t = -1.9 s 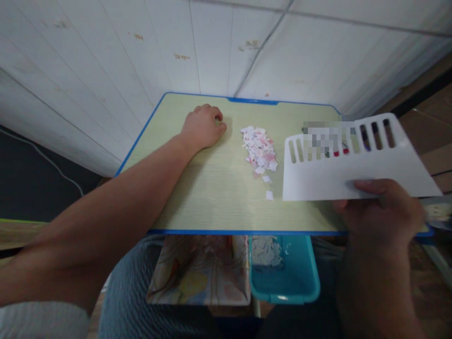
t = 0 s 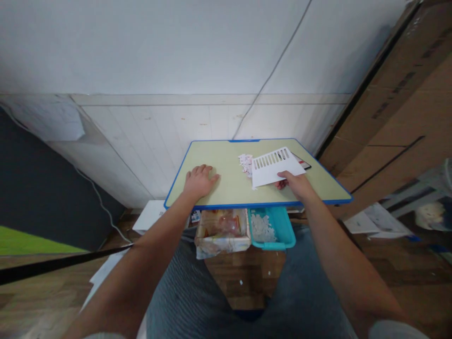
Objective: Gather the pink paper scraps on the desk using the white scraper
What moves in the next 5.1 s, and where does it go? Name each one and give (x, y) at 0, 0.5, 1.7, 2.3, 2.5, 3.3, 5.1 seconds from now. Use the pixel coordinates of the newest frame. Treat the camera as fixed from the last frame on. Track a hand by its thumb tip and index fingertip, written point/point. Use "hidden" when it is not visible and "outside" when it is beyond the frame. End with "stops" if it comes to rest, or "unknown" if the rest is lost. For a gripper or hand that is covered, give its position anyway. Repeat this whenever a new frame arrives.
white slotted plastic scraper: (275, 168) (274, 173) (276, 174) (276, 176) (276, 177) (294, 181) (281, 168)
left hand: (214, 176)/(211, 169) (215, 175)/(211, 169) (215, 174)/(210, 169) (215, 174)/(211, 169) (215, 174)/(211, 169) (215, 175)/(212, 169) (219, 157)/(219, 155)
right hand: (276, 174)/(279, 174) (279, 177)/(281, 175) (282, 176)/(284, 172) (281, 165)/(281, 166) (282, 165)/(282, 166) (295, 188)/(299, 184) (278, 176)/(280, 187)

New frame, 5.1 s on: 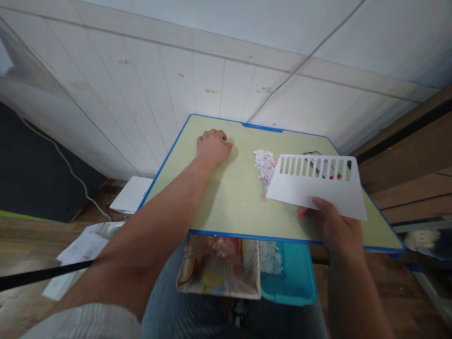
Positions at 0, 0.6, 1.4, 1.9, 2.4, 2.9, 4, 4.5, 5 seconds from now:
white slotted plastic scraper: (316, 185) (307, 190) (296, 199) (301, 198) (299, 198) (294, 200) (330, 189) (320, 194) (318, 190)
left hand: (226, 144)/(225, 140) (227, 144)/(229, 141) (231, 144)/(230, 139) (231, 144)/(230, 140) (234, 144)/(231, 137) (233, 144)/(231, 137) (233, 146)/(232, 137) (239, 148)/(232, 138) (239, 147)/(231, 138)
right hand: (309, 196)/(307, 210) (300, 205)/(301, 223) (291, 214)/(293, 238) (296, 213)/(299, 229) (294, 213)/(298, 232) (290, 214)/(295, 234) (318, 202)/(325, 194) (312, 206)/(314, 212) (310, 204)/(311, 212)

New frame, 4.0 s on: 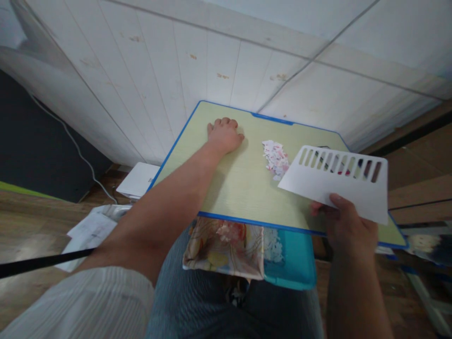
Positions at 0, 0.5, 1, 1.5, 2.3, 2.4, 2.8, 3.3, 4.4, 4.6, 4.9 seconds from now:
white slotted plastic scraper: (338, 182) (326, 187) (325, 182) (326, 183) (321, 186) (323, 185) (314, 188) (309, 191) (320, 146) (321, 148) (329, 138)
left hand: (241, 136)/(239, 127) (246, 138)/(240, 128) (246, 137)/(239, 127) (246, 137)/(238, 127) (246, 137)/(239, 128) (246, 137)/(239, 127) (246, 138)/(240, 126) (247, 138)/(239, 128) (230, 133)/(228, 131) stops
right hand: (324, 194)/(332, 187) (317, 198)/(319, 205) (315, 196)/(315, 204) (316, 195)/(316, 202) (313, 199)/(313, 206) (314, 197)/(315, 204) (305, 200)/(306, 209) (300, 205)/(303, 218) (323, 146)/(324, 144) (315, 148)/(321, 146) (317, 147)/(317, 148)

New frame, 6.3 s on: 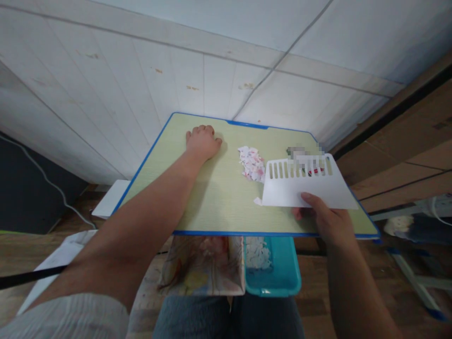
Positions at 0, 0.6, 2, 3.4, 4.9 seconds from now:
white slotted plastic scraper: (304, 184) (313, 190) (308, 192) (295, 175) (296, 163)
right hand: (298, 192)/(303, 198) (307, 198)/(312, 194) (300, 201)/(308, 206) (292, 176)/(292, 187) (284, 169)/(285, 177)

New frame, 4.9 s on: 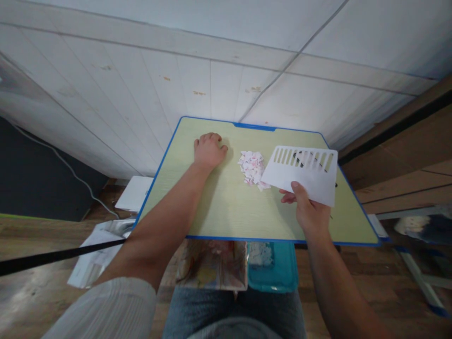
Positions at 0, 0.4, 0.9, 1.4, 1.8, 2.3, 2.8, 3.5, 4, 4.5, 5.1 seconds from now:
white slotted plastic scraper: (302, 172) (312, 183) (316, 182) (314, 188) (313, 187) (316, 193) (318, 193) (328, 195) (318, 199) (323, 202) (318, 215)
right hand: (289, 179)/(290, 184) (302, 188)/(301, 194) (303, 189)/(305, 198) (303, 196)/(304, 202) (300, 195)/(302, 199) (303, 200)/(302, 214) (306, 200)/(305, 210) (314, 199)/(313, 203) (305, 205)/(305, 214) (314, 210)/(317, 221) (313, 221)/(318, 236)

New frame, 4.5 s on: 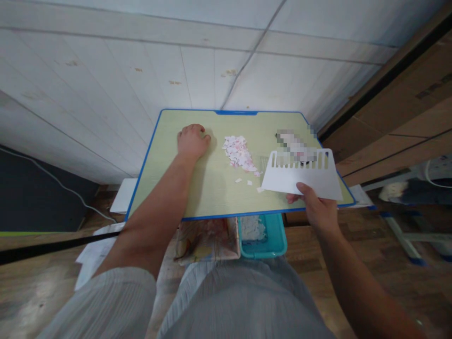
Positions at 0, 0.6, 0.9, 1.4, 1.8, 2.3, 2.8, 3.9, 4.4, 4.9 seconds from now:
white slotted plastic scraper: (301, 174) (298, 186) (300, 173) (291, 181) (292, 178) (291, 185) (278, 164) (293, 180) (309, 170) (312, 171)
left hand: (206, 137)/(206, 132) (207, 137)/(206, 130) (207, 137)/(206, 131) (206, 136)/(206, 131) (202, 143)/(199, 135) (183, 170)/(178, 156) stops
right hand: (294, 182)/(298, 193) (294, 192)/(300, 205) (293, 182)/(298, 191) (287, 185)/(293, 199) (288, 184)/(292, 200) (287, 187)/(292, 195) (270, 171)/(273, 180) (286, 182)/(293, 199) (297, 179)/(298, 191) (301, 180)/(303, 188)

